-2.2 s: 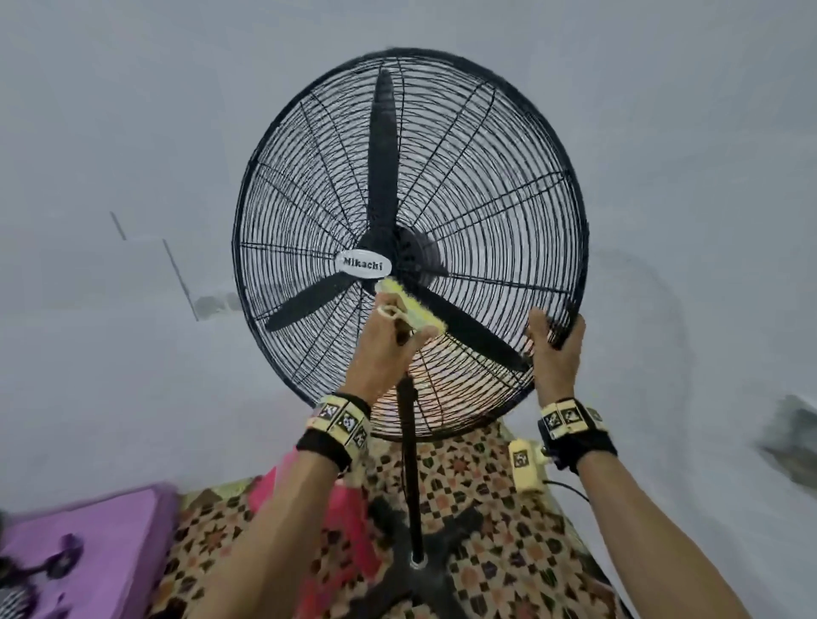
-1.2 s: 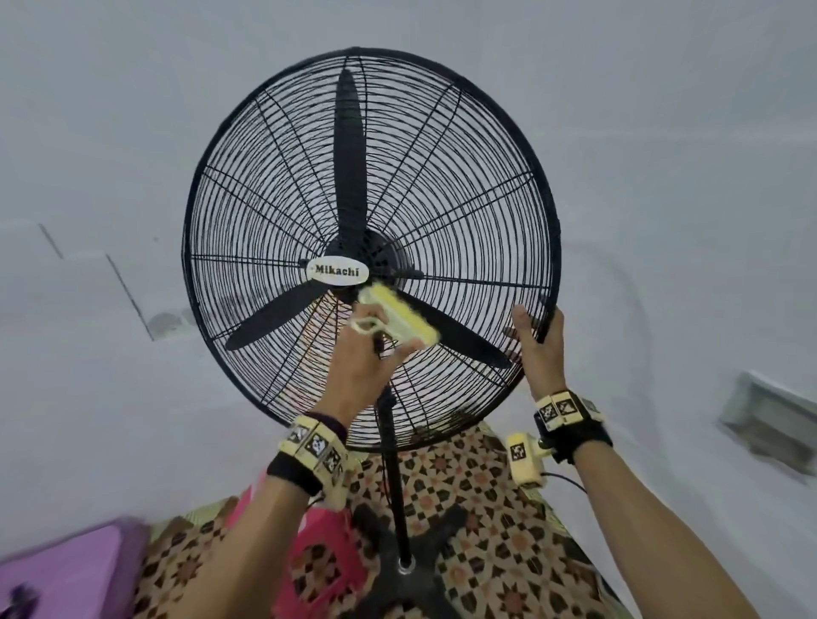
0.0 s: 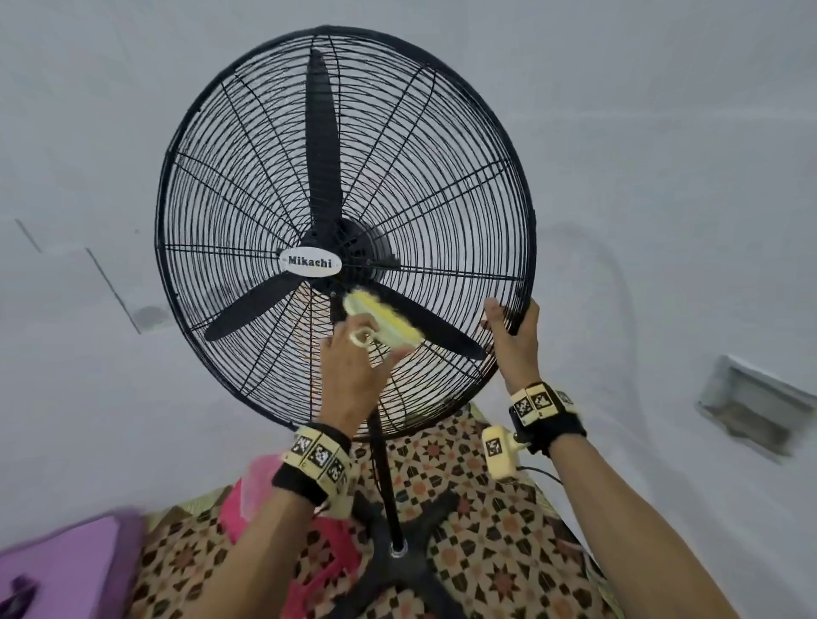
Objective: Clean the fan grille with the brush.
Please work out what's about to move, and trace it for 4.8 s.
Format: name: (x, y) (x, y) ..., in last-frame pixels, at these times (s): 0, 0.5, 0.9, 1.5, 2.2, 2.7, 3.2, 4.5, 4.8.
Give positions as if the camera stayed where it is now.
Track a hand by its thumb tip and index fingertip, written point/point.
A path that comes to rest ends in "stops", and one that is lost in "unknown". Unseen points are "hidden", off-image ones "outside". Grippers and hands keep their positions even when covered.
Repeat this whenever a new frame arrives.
small yellow-green hand brush: (383, 320) (394, 331) (437, 361) (463, 380) (421, 410) (442, 423) (363, 352) (380, 299) (377, 305)
black pedestal fan: (334, 251) (338, 251) (339, 255) (346, 257) (368, 263) (379, 265) (363, 260) (332, 251) (334, 250)
left hand: (409, 344)/(376, 327) (430, 360)/(398, 345) (476, 394)/(441, 373) (497, 409)/(461, 392) (478, 431)/(446, 433) (515, 451)/(484, 454) (391, 388)/(377, 353) (344, 301)/(369, 287) (345, 300)/(372, 289)
right hand: (490, 298)/(513, 289) (489, 299)/(515, 290) (511, 289)/(518, 292) (511, 289)/(505, 292) (497, 311)/(494, 302) (493, 314)/(491, 310) (496, 304)/(506, 292) (481, 305)/(517, 269) (481, 308)/(517, 271)

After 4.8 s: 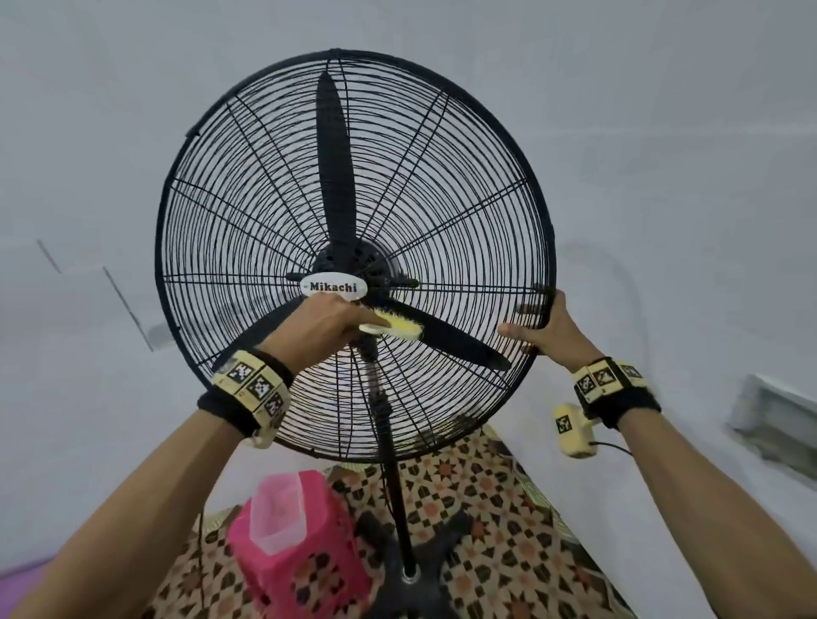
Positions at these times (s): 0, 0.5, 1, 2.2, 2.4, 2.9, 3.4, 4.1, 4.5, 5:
small yellow-green hand brush: (392, 325) (394, 287) (407, 328) (434, 342) (436, 323) (428, 327) outside stops
black pedestal fan: (349, 271) (348, 269) (351, 273) (354, 271) (352, 270) (351, 270) (348, 275) (345, 278) (352, 289) (343, 351)
left hand: (360, 321)/(388, 311) (368, 307)/(394, 290) (373, 327)/(403, 316) (401, 331)/(430, 319) (413, 330)/(440, 319) (418, 321)/(421, 318) (407, 293)/(427, 254) (412, 296)/(425, 248) (362, 368)/(339, 307) (372, 414)/(333, 366)
right hand: (499, 328)/(534, 290) (499, 320)/(530, 290) (525, 290)/(535, 290) (525, 290)/(542, 294) (523, 287)/(540, 290) (519, 285)/(545, 284) (418, 338)/(437, 305) (430, 409)/(430, 365) (451, 364)/(493, 320) (433, 370)/(473, 333)

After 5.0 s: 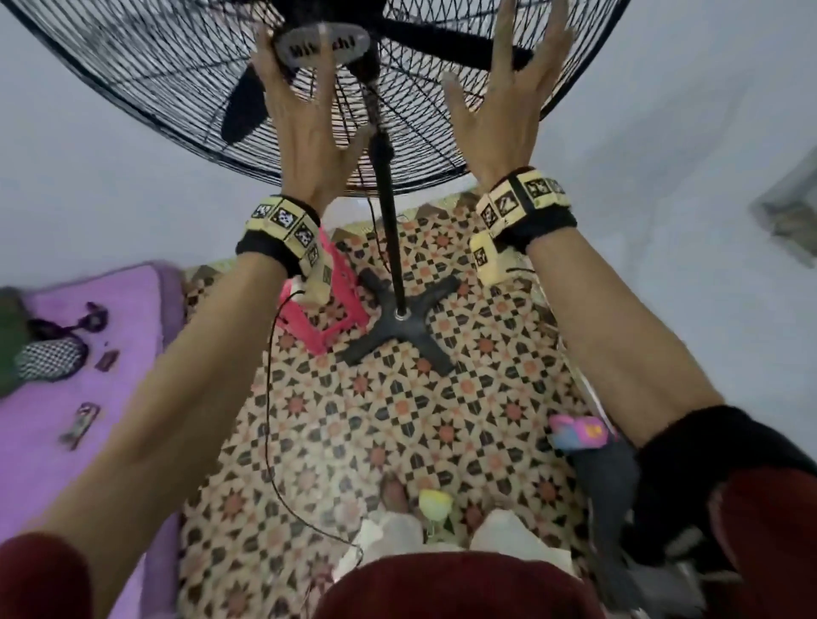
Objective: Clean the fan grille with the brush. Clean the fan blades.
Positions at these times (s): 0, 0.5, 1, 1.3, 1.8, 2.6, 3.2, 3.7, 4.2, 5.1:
small yellow-green hand brush: (435, 505) (435, 505) (435, 505) (435, 505) (429, 448) (435, 174) (447, 41) outside outside outside
black pedestal fan: (329, 23) (329, 23) (329, 23) (329, 23) (329, 23) (329, 23) outside outside outside outside
left hand: (368, 125)/(317, 50) (422, 369)/(424, 355) (424, 485)/(425, 485) (420, 495)/(415, 495) (418, 459)/(415, 458) (412, 179)/(415, 187) outside outside outside outside
right hand: (450, 65)/(514, 12) (459, 321)/(456, 293) (449, 482)/(445, 478) (446, 503)/(452, 502) (438, 446)/(442, 441) (439, 226)/(433, 187) (447, 48)/(461, 52) outside outside outside

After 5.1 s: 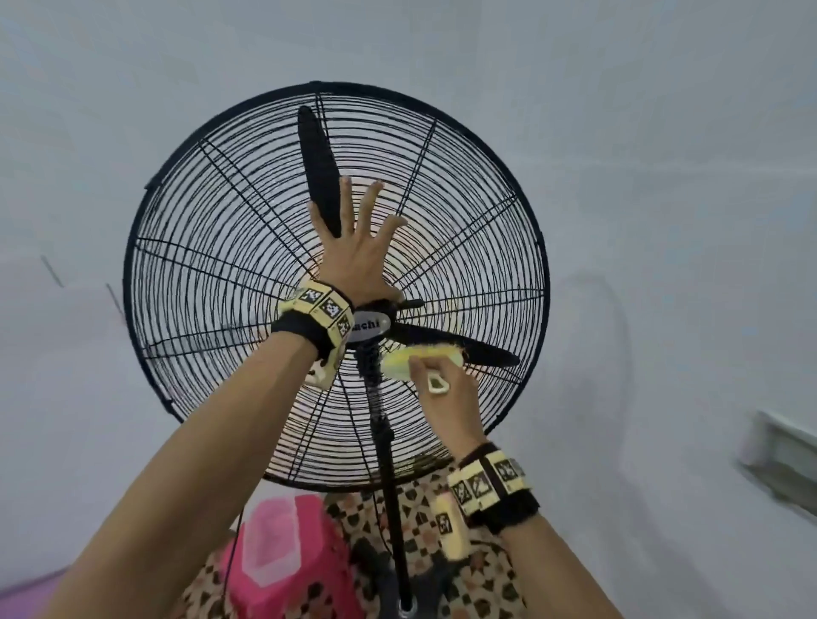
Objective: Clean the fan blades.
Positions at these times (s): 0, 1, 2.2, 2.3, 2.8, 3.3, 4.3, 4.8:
small yellow-green hand brush: (423, 362) (446, 357) (473, 336) (480, 320) (477, 366) (502, 331) (519, 346) (524, 330)
left hand: (405, 302)/(396, 225) (420, 297)/(391, 228) (418, 295)/(398, 225) (417, 294)/(397, 224) (417, 294)/(397, 224) (420, 295)/(398, 225) (413, 294)/(403, 216) (449, 291)/(427, 245)
right hand: (411, 359)/(413, 358) (431, 358)/(437, 351) (467, 339)/(467, 334) (470, 332)/(472, 325) (467, 362)/(466, 361) (496, 330)/(494, 329) (523, 343)/(516, 347) (522, 337)/(516, 346)

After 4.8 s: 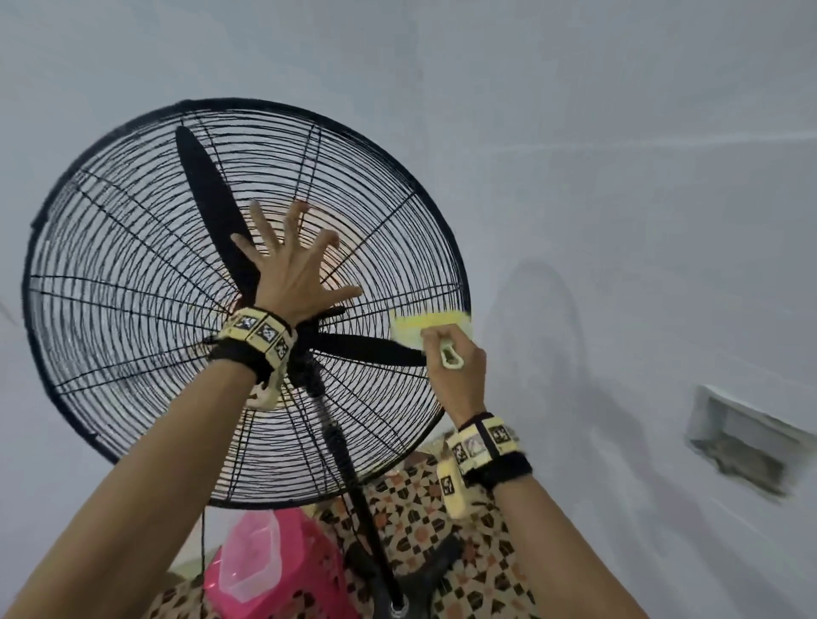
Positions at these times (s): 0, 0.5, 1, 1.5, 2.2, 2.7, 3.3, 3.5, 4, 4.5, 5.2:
small yellow-green hand brush: (431, 331) (441, 392) (461, 332) (465, 303) (469, 362) (471, 314) (445, 324) (469, 309) (383, 333) (387, 328) (355, 333)
black pedestal fan: (278, 322) (282, 320) (292, 321) (292, 320) (293, 321) (294, 321) (283, 324) (283, 324) (270, 325) (264, 325) (260, 326)
left hand: (358, 297)/(332, 253) (354, 298)/(327, 254) (351, 297)/(323, 253) (344, 298)/(318, 255) (341, 296)/(317, 253) (346, 298)/(322, 253) (332, 301)/(317, 252) (327, 308)/(323, 252) (308, 321)/(312, 241) (290, 324)/(294, 245) (290, 320)/(294, 243)
right hand: (430, 338)/(426, 348) (438, 385)/(435, 388) (465, 337)/(461, 326) (480, 319)/(495, 296) (488, 358)/(489, 341) (486, 328)/(493, 309) (467, 326)/(479, 299) (476, 318)/(495, 296) (403, 336)/(426, 308) (387, 334)/(420, 314) (354, 341)/(389, 320)

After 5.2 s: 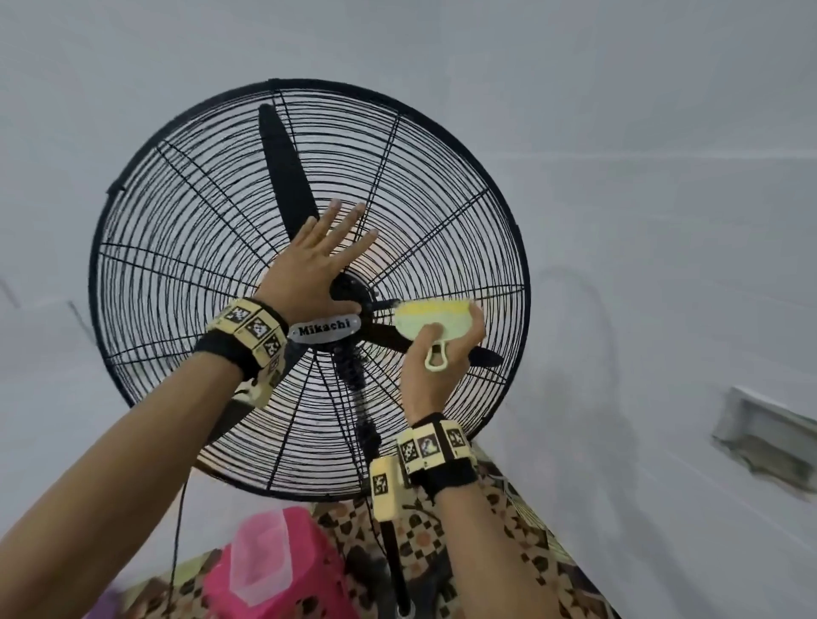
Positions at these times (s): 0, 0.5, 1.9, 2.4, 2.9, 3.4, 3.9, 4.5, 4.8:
small yellow-green hand brush: (433, 320) (379, 330) (394, 302) (399, 318) (408, 283) (430, 328) (438, 310) (438, 271) (439, 258)
left hand: (358, 306)/(372, 228) (336, 306)/(347, 215) (332, 307)/(331, 219) (333, 307)/(331, 220) (334, 303)/(331, 221) (349, 263)/(324, 227) (357, 247)/(316, 179) (387, 245)/(314, 173) (387, 237)/(311, 180)
right hand: (433, 328)/(468, 309) (387, 331)/(411, 305) (393, 300)/(395, 287) (398, 308)/(403, 289) (416, 288)/(420, 266) (422, 313)/(429, 307) (416, 297)/(432, 293) (426, 300)/(432, 271) (426, 277)/(429, 252)

